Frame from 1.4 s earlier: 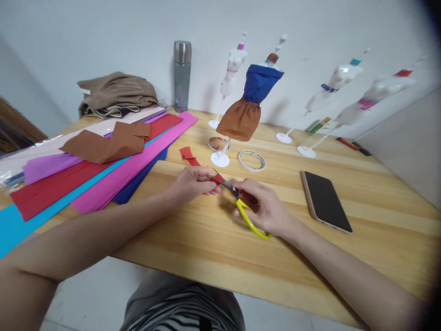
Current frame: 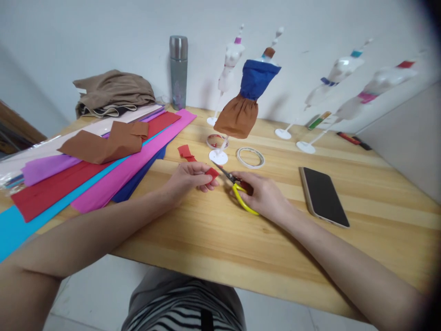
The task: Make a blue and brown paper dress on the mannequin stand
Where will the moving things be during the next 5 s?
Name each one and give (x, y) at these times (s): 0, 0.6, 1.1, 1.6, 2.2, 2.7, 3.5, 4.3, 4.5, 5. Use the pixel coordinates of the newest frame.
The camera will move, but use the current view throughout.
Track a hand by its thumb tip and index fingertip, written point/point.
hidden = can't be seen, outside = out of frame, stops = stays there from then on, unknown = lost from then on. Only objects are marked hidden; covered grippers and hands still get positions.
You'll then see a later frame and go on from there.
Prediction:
small red paper piece: (212, 174) (247, 127) (257, 127) (242, 103) (256, 138) (261, 142) (270, 138) (261, 141) (261, 132) (264, 123)
left hand: (217, 179)/(216, 178) (249, 130)/(252, 129) (258, 132)/(260, 130) (240, 110)/(248, 106) (257, 144)/(262, 141) (260, 152)/(263, 133) (281, 141)/(267, 152) (255, 147)/(258, 147) (267, 142)/(261, 141) (273, 128)/(260, 129)
right hand: (233, 190)/(227, 176) (229, 178)/(227, 181) (221, 168)/(221, 174) (230, 163)/(230, 169) (244, 160)/(256, 166) (261, 136)/(265, 145) (267, 132)/(274, 141) (262, 135)/(267, 145) (268, 127)/(274, 139) (267, 127)/(274, 139)

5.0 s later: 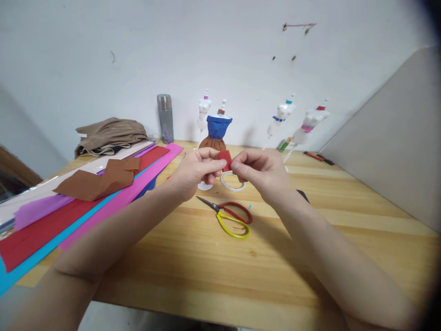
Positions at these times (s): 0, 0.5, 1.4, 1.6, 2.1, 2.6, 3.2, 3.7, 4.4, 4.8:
scissors with yellow and red handles: (227, 213) (227, 213) (242, 158) (242, 161) (242, 168) (240, 169) (237, 170) (235, 169) (236, 171) (235, 173)
small red paper piece: (225, 160) (218, 161) (199, 128) (204, 133) (210, 137) (215, 143) stops
left hand: (231, 163)/(223, 164) (226, 158)/(214, 162) (206, 136)/(204, 136) (215, 139)/(209, 141) (219, 150)/(216, 145) (215, 157)/(216, 151) (218, 157)/(217, 154) (218, 158)/(214, 153) (219, 155)/(213, 157) (214, 157)/(214, 158)
right hand: (226, 163)/(235, 170) (225, 194)/(221, 185) (248, 178)/(233, 154) unknown

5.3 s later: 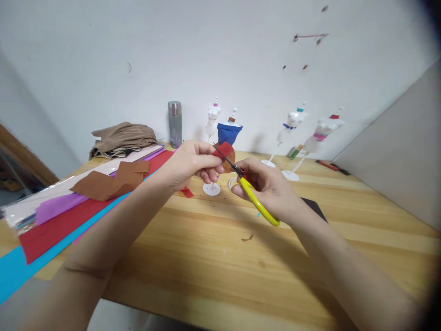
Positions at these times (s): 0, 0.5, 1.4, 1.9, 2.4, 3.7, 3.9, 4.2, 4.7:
scissors with yellow and red handles: (245, 180) (246, 180) (241, 182) (242, 182) (242, 181) (270, 169) (266, 169) stops
small red paper piece: (224, 151) (223, 151) (222, 151) (222, 152) (222, 151) (243, 171) (241, 173) stops
left hand: (222, 163)/(223, 167) (220, 157)/(220, 164) (224, 163)/(220, 167) (224, 163)/(221, 167) (225, 163)/(220, 167) (245, 179)/(241, 182) (242, 178)/(241, 179) (239, 173)/(240, 177) (243, 174)/(241, 168)
right hand: (224, 189)/(233, 175) (225, 188)/(232, 176) (218, 189)/(228, 178) (219, 190)/(229, 176) (219, 191)/(230, 176) (236, 172)/(253, 156) (236, 175)/(249, 157) stops

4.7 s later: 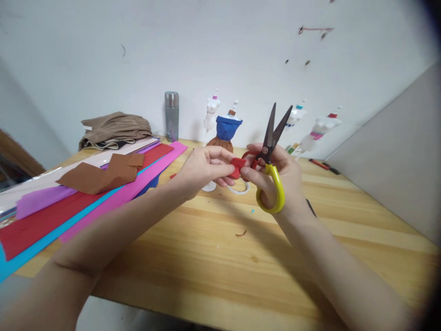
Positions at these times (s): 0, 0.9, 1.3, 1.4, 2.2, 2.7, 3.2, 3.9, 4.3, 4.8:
scissors with yellow and red handles: (266, 162) (268, 159) (267, 159) (266, 159) (261, 165) (253, 175) (262, 164) stops
small red paper piece: (237, 167) (236, 163) (235, 165) (235, 166) (233, 172) (228, 179) (236, 172) (234, 168) (232, 169) (234, 166)
left hand: (240, 169)/(238, 164) (240, 165)/(236, 160) (238, 166)/(234, 162) (238, 168)/(235, 163) (235, 149)/(231, 169) (241, 176)/(233, 184) (251, 174)/(232, 175) (249, 155)/(233, 171) (239, 167)/(232, 171) (238, 162)/(233, 167)
right hand: (234, 173)/(248, 150) (244, 160)/(249, 150) (241, 164)/(248, 150) (239, 167)/(248, 151) (231, 173)/(243, 156) (228, 176)/(237, 161) (234, 173)/(244, 154) (235, 170)/(245, 154) (238, 169)/(244, 155) (231, 172)/(242, 152)

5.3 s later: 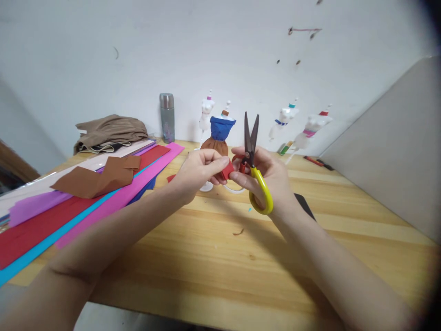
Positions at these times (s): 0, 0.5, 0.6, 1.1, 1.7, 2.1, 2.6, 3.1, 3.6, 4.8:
scissors with yellow and red handles: (252, 166) (253, 166) (255, 167) (260, 170) (256, 175) (254, 169) (253, 164) (256, 160) (256, 163) (262, 162)
left hand: (235, 158)/(225, 170) (235, 159)/(226, 173) (236, 161)/(227, 175) (239, 163)/(226, 178) (238, 167)/(236, 182) (237, 166)/(229, 184) (233, 169)/(224, 178) (236, 167)/(222, 178) (239, 160)/(226, 176) (240, 176)/(229, 172)
right hand: (223, 174)/(233, 153) (223, 175)/(233, 153) (223, 176)/(234, 154) (227, 178)/(240, 150) (224, 180)/(239, 140) (224, 176)/(236, 140) (227, 171)/(234, 149) (234, 163)/(234, 150) (228, 168)/(236, 152) (228, 168)/(241, 152)

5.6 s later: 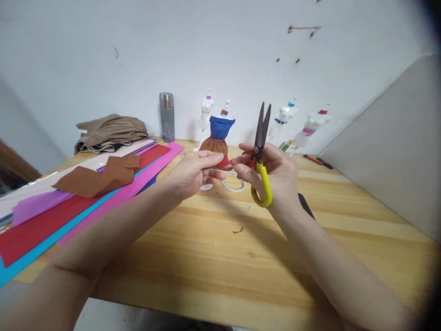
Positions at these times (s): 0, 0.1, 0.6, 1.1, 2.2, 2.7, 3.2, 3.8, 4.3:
scissors with yellow and red handles: (259, 160) (257, 162) (251, 166) (249, 167) (255, 165) (246, 174) stops
small red paper piece: (224, 163) (224, 162) (230, 165) (232, 163) (226, 166) (215, 159) (217, 161) hidden hidden
left hand: (228, 155)/(224, 162) (227, 154)/(226, 161) (233, 162)/(237, 165) (234, 164)/(234, 169) (232, 169)/(228, 170) (224, 160)/(217, 163) (229, 165)/(220, 168) (227, 168)/(218, 169) (224, 165)/(218, 169)
right hand: (227, 168)/(240, 149) (226, 169)/(239, 150) (227, 169)/(236, 150) (226, 170)/(234, 150) (229, 167)/(234, 151) (227, 176)/(225, 159) (228, 176)/(220, 157) (232, 175)/(221, 160) (240, 170)/(227, 157)

